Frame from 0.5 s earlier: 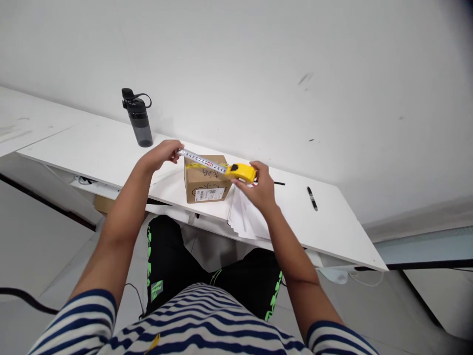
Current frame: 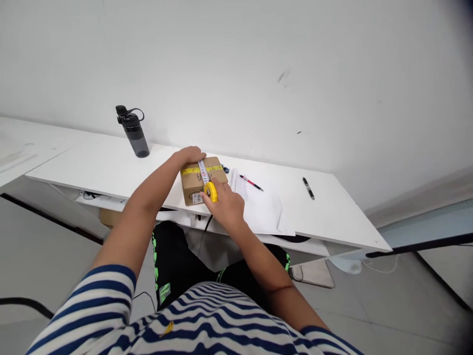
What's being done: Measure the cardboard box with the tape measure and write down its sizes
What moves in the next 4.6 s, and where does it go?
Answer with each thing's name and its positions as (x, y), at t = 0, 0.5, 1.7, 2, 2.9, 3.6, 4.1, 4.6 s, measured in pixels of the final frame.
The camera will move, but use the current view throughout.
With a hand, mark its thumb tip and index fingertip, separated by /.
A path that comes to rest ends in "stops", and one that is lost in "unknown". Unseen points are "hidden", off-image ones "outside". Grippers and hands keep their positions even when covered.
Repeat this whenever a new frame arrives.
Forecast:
yellow tape measure: (211, 191) (212, 186) (204, 151) (164, 167) (190, 168) (211, 162) (166, 167) (201, 191)
small cardboard box with yellow tape and white label: (201, 180) (201, 180) (185, 181) (179, 189) (180, 180) stops
left hand: (205, 155)/(199, 160) (206, 153)/(198, 164) (168, 153)/(176, 171) (151, 170)/(153, 172) (161, 182)/(163, 170) (159, 179)/(162, 168) (161, 180)/(153, 166) (172, 192)/(130, 176)
right hand: (201, 193)/(211, 180) (206, 189)/(213, 173) (199, 151)/(203, 136) (162, 172)/(160, 155) (188, 174)/(179, 164) (211, 168)/(204, 156) (167, 172)/(155, 160) (197, 203)/(202, 172)

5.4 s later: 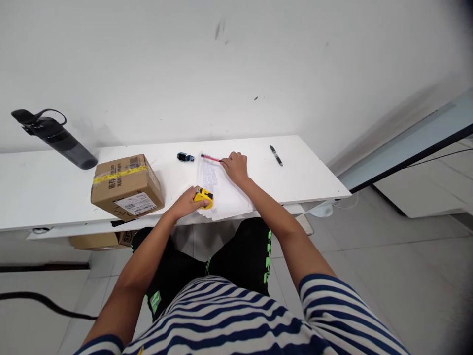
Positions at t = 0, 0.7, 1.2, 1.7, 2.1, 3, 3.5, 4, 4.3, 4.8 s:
yellow tape measure: (204, 198) (204, 197) (204, 197) (203, 197) (204, 198) (203, 198) (202, 201) (150, 204) (95, 191) (93, 182)
red pen: (213, 159) (230, 176) (228, 178) (228, 178) (228, 178) (230, 177) (228, 185) (220, 185) (215, 185) (207, 186)
left hand: (210, 201)/(205, 194) (207, 201)/(205, 197) (208, 202)/(204, 198) (208, 201)/(205, 197) (208, 201)/(203, 198) (208, 201)/(203, 198) (209, 205)/(202, 202) (137, 228)/(149, 189) (58, 202)/(93, 176) (112, 198)/(93, 185)
right hand: (221, 163)/(221, 165) (213, 172)/(218, 184) (214, 179)/(219, 186) (213, 179)/(221, 185) (214, 179)/(222, 185) (216, 179)/(225, 184) (218, 176)/(218, 177) (168, 210)/(152, 185) (80, 187)/(94, 186) (76, 183)/(101, 183)

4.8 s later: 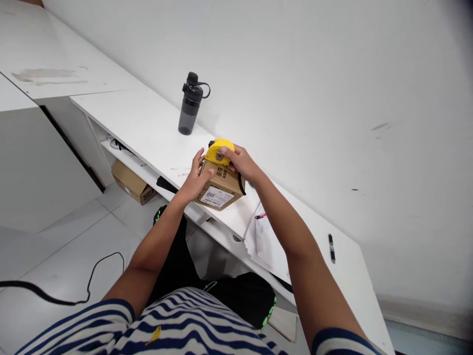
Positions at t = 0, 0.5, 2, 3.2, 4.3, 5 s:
yellow tape measure: (220, 152) (219, 153) (224, 155) (263, 174) (242, 163) (241, 152)
small cardboard box with yellow tape and white label: (221, 185) (221, 185) (221, 185) (221, 185) (221, 185) (244, 193)
left hand: (212, 170)/(204, 149) (211, 167)/(208, 151) (208, 167)/(208, 152) (208, 167)/(211, 153) (212, 171)/(209, 156) (220, 170)/(204, 154)
right hand: (219, 146)/(216, 155) (214, 151)/(214, 153) (219, 166)/(217, 156) (258, 184)/(267, 179) (238, 172)/(248, 166) (236, 155)/(245, 151)

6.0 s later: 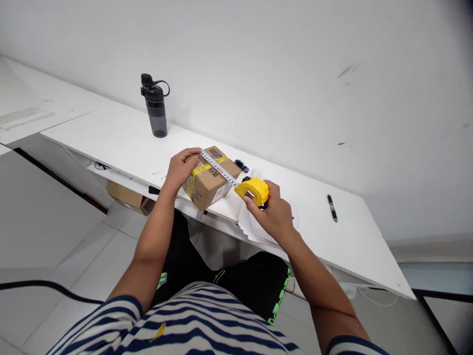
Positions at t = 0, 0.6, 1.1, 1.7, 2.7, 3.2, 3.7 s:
yellow tape measure: (253, 190) (225, 164) (250, 151) (197, 162) (248, 164) stops
small cardboard box with yellow tape and white label: (210, 177) (207, 180) (189, 181) (203, 180) (209, 175) stops
left hand: (195, 160)/(202, 152) (195, 159)/(201, 152) (164, 173)/(162, 164) (181, 166)/(186, 164) (191, 176)/(189, 161) stops
right hand: (245, 198)/(258, 183) (215, 169)/(230, 156) (248, 152)/(258, 145) (197, 168)/(200, 148) (249, 173)/(248, 160) (252, 175)/(253, 164) (248, 174)/(251, 164)

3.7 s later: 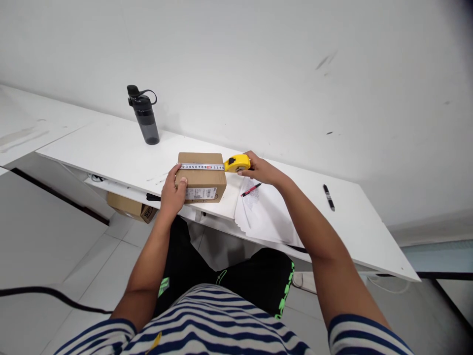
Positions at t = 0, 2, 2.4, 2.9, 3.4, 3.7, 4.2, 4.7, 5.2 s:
yellow tape measure: (237, 164) (217, 165) (198, 156) (203, 158) (205, 160) (216, 164) (228, 163) (205, 164) (204, 168)
small cardboard box with yellow tape and white label: (201, 177) (187, 174) (179, 174) (182, 174) (183, 173) (187, 175) (193, 177) (200, 186) (206, 184)
left hand: (183, 179)/(180, 164) (156, 175)/(159, 165) (143, 176)/(151, 169) (146, 174)/(153, 167) (147, 174)/(154, 166) (153, 173)/(159, 165) (163, 173)/(168, 164) (180, 177)/(182, 165) (184, 179)/(185, 166)
right hand: (239, 173)/(241, 163) (213, 176)/(215, 163) (196, 167)/(208, 164) (201, 170)/(211, 165) (203, 172)/(212, 167) (214, 173)/(220, 169) (227, 172)/(233, 168) (204, 172)/(212, 166) (205, 178)/(212, 168)

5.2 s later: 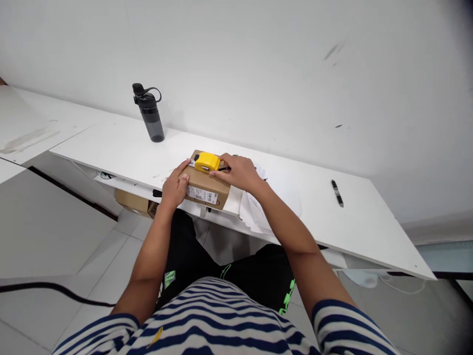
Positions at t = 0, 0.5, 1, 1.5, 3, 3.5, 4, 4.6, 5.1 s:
yellow tape measure: (208, 163) (258, 179) (251, 174) (205, 148) (257, 202) stops
left hand: (188, 174)/(189, 161) (189, 172)/(192, 161) (187, 171)/(190, 159) (194, 166)/(189, 155) (263, 212)/(255, 204) (263, 213)/(254, 196) stops
right hand: (209, 172)/(216, 162) (261, 187)/(264, 179) (251, 185)/(252, 172) (209, 154)/(214, 145) (276, 180)/(274, 186) (267, 185)/(272, 195) stops

